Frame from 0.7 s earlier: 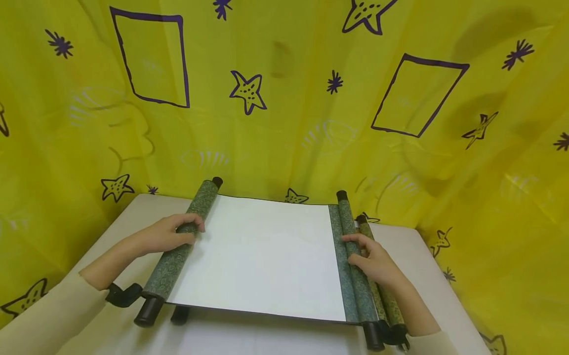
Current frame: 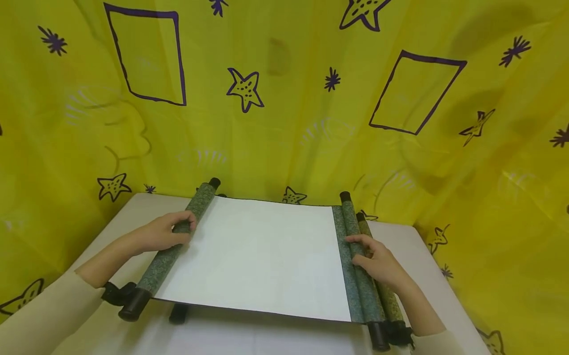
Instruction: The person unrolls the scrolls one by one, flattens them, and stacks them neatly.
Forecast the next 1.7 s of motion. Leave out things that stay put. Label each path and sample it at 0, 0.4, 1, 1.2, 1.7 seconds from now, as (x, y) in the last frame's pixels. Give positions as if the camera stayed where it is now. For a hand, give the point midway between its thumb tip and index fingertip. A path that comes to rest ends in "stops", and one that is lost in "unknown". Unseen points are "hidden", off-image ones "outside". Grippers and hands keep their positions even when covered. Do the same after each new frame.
left hand: (196, 235) (191, 235) (188, 239) (186, 241) (182, 237)

